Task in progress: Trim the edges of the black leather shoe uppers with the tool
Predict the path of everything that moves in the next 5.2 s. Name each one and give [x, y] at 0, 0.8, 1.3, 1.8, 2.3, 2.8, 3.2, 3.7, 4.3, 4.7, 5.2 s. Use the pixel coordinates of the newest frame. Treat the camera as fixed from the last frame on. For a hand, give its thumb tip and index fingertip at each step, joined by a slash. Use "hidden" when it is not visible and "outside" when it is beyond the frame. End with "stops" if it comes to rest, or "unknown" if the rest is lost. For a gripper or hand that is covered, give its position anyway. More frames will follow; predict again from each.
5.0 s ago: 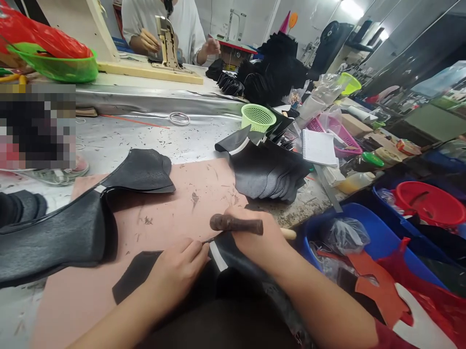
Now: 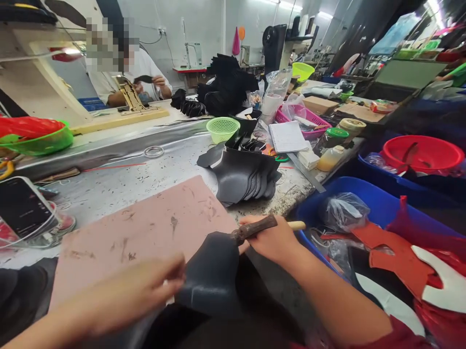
hammer with wooden handle: [262, 227] [232, 227] [227, 221] [233, 216] [230, 228] [222, 244] [213, 255] [204, 266] [195, 280] [192, 278] [176, 296]
black leather shoe upper: [200, 286] [211, 313] [212, 308] [209, 306] [204, 306] [200, 307] [195, 308] [191, 314] [193, 314] [196, 311] [182, 332]
left hand: [191, 269]/[183, 282] [202, 256]/[206, 248] [198, 261]/[209, 253] [199, 254]/[206, 254] [195, 264]/[202, 266] [182, 279]/[193, 281] [172, 292]/[185, 292] [162, 305]/[174, 306] [151, 318]/[168, 313] [141, 323]/[161, 320] outside/[137, 348]
right hand: [249, 228]/[245, 227] [219, 230]/[219, 235] [215, 226]/[216, 230] [220, 224]/[222, 228] [217, 238]/[217, 240] [210, 252]/[207, 253] [202, 264]/[200, 266] [190, 276]/[191, 278] [185, 286]/[185, 288] [176, 291]/[176, 296] [162, 314]/[161, 318]

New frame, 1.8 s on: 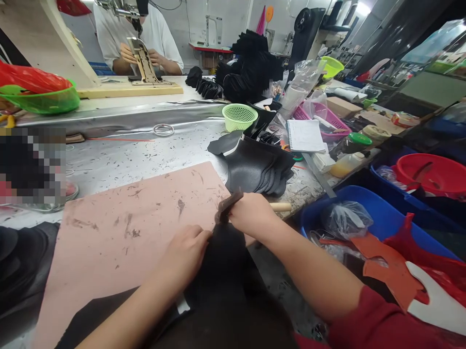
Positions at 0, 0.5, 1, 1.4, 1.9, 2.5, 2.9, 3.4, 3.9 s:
hammer with wooden handle: [244, 207] [240, 218] [231, 233] [220, 243] [210, 252] [200, 264] [197, 262] [179, 278] [159, 283]
black leather shoe upper: [204, 289] [199, 291] [194, 293] [188, 295] [178, 303] [174, 307] [174, 308] [144, 337] outside
left hand: [205, 239]/[211, 240] [200, 249]/[206, 251] [186, 261]/[196, 265] [174, 272]/[186, 274] [163, 284]/[175, 286] [151, 294]/[168, 292] [141, 298]/[161, 298] [118, 320]/[135, 321] [89, 334]/[114, 332]
right hand: [230, 213]/[230, 217] [225, 226]/[224, 228] [217, 239]/[213, 239] [208, 249]/[205, 251] [195, 259]/[195, 262] [189, 268]/[189, 271] [181, 273]/[179, 277] [164, 292]/[162, 296] [145, 302]/[142, 306]

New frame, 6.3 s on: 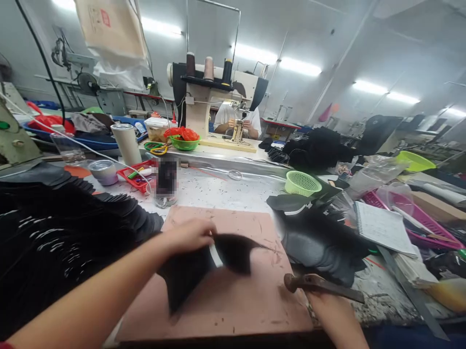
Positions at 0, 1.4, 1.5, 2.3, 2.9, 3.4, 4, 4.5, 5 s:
hammer with wooden handle: [322, 288] [350, 319] [364, 321] [306, 278] [302, 272] [303, 269] [298, 279] [289, 289] [281, 293]
black leather shoe upper: [210, 257] [187, 225] [185, 221] stops
black leather shoe upper: [302, 225] [292, 232] [258, 318] [252, 338] [254, 337] [254, 336] [251, 338] [246, 336] [239, 329]
left hand: [209, 242]/[215, 240] [268, 219]/[276, 216] [230, 276]/[246, 291] [264, 282]/[266, 278] [264, 280]/[268, 284] [262, 280]/[266, 284] [259, 285]/[260, 290] [247, 291]/[250, 299] [233, 295]/[240, 307]
right hand: [308, 283]/[299, 281] [343, 318]/[328, 314] [350, 317]/[334, 309] [293, 273]/[287, 274] [292, 271]/[285, 273] [293, 267]/[286, 267] [289, 280]/[283, 282] [281, 286]/[273, 284] [270, 293]/[262, 292]

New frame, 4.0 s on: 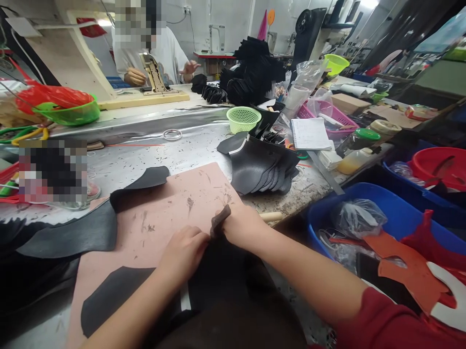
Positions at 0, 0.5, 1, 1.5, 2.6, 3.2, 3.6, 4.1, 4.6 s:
hammer with wooden handle: [235, 217] [228, 230] [222, 237] [213, 245] [197, 260] [177, 269] [171, 271] [154, 277] [133, 286]
black leather shoe upper: [198, 289] [193, 291] [185, 290] [176, 296] [160, 314] [146, 328] [134, 344] outside outside
left hand: [204, 241]/[209, 243] [194, 251]/[200, 255] [178, 264]/[192, 266] [170, 273]/[182, 276] [148, 289]/[165, 291] [129, 302]/[147, 304] [116, 307]/[135, 309] [103, 313]/[118, 317] [84, 324]/[103, 326]
right hand: [227, 223]/[225, 226] [219, 233]/[216, 233] [210, 244]/[206, 246] [200, 253]/[198, 256] [181, 268]/[180, 271] [167, 279]/[165, 282] [158, 287]/[157, 287] [141, 293]/[143, 293] [121, 298]/[124, 300]

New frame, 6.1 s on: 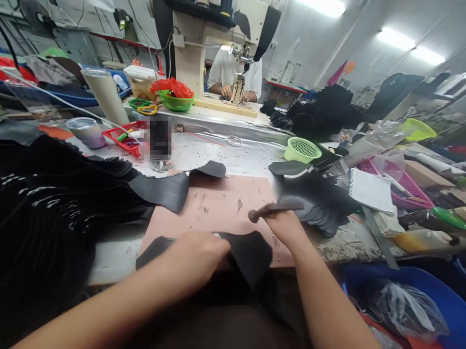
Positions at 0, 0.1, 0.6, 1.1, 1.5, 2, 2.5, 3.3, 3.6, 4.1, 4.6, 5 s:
hammer with wooden handle: [275, 210] [289, 221] [290, 231] [281, 229] [287, 230] [290, 230] [289, 234] [289, 234] [289, 234] [289, 234] [282, 227] [287, 224]
black leather shoe upper: [226, 250] [222, 212] [188, 176] [179, 179] stops
black leather shoe upper: [297, 186] [297, 186] [297, 186] [293, 177] [275, 172] [226, 217] [220, 221] [217, 231] [215, 233] [217, 233] [223, 267] [225, 267]
left hand: [217, 250]/[223, 253] [207, 202]/[212, 200] [204, 167]/[197, 170] [286, 169]/[281, 168] [297, 160]/[288, 158] [225, 220]/[223, 206] [228, 232]/[232, 232] [226, 237]/[218, 225] [220, 244]/[220, 232] [222, 242]/[222, 234] [226, 266]/[226, 273] [248, 229]/[247, 229]
right hand: [264, 213]/[260, 215] [278, 220]/[275, 222] [282, 228]/[277, 226] [281, 228]/[275, 221] [286, 228]/[281, 223] [287, 227]/[281, 208] [227, 230]/[227, 229] [233, 231]/[230, 236] [228, 241]/[227, 244] [263, 263]/[270, 276] [302, 246]/[289, 227] [285, 222]/[279, 219]

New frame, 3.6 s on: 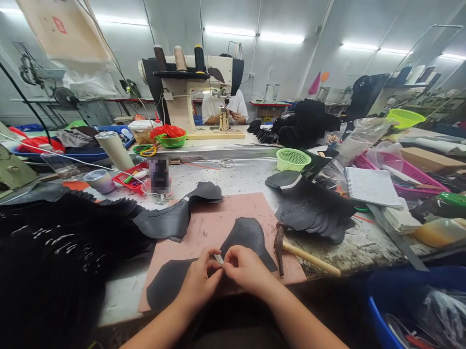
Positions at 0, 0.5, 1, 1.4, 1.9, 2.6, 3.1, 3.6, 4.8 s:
hammer with wooden handle: [293, 250] [293, 250] [284, 242] [288, 239] [279, 239] [280, 237] [276, 234] [272, 244] [260, 260]
black leather shoe upper: [217, 258] [218, 258] [227, 293] [233, 293] [236, 303] [239, 305] [237, 302] [233, 300] [224, 300]
left hand: [221, 269]/[220, 256] [222, 267]/[222, 258] [226, 291]/[228, 299] [249, 249]/[248, 250] [245, 252]/[247, 247] [246, 253]/[253, 252] [246, 251]/[249, 253] [242, 256]/[245, 261] [218, 273]/[228, 278]
right hand: [228, 265]/[227, 268] [254, 282]/[265, 296] [306, 260]/[289, 241] [283, 237]/[278, 234] [271, 235]/[266, 238] [270, 233]/[267, 236] [269, 234]/[266, 238] [268, 242]/[262, 245] [250, 263]/[242, 265]

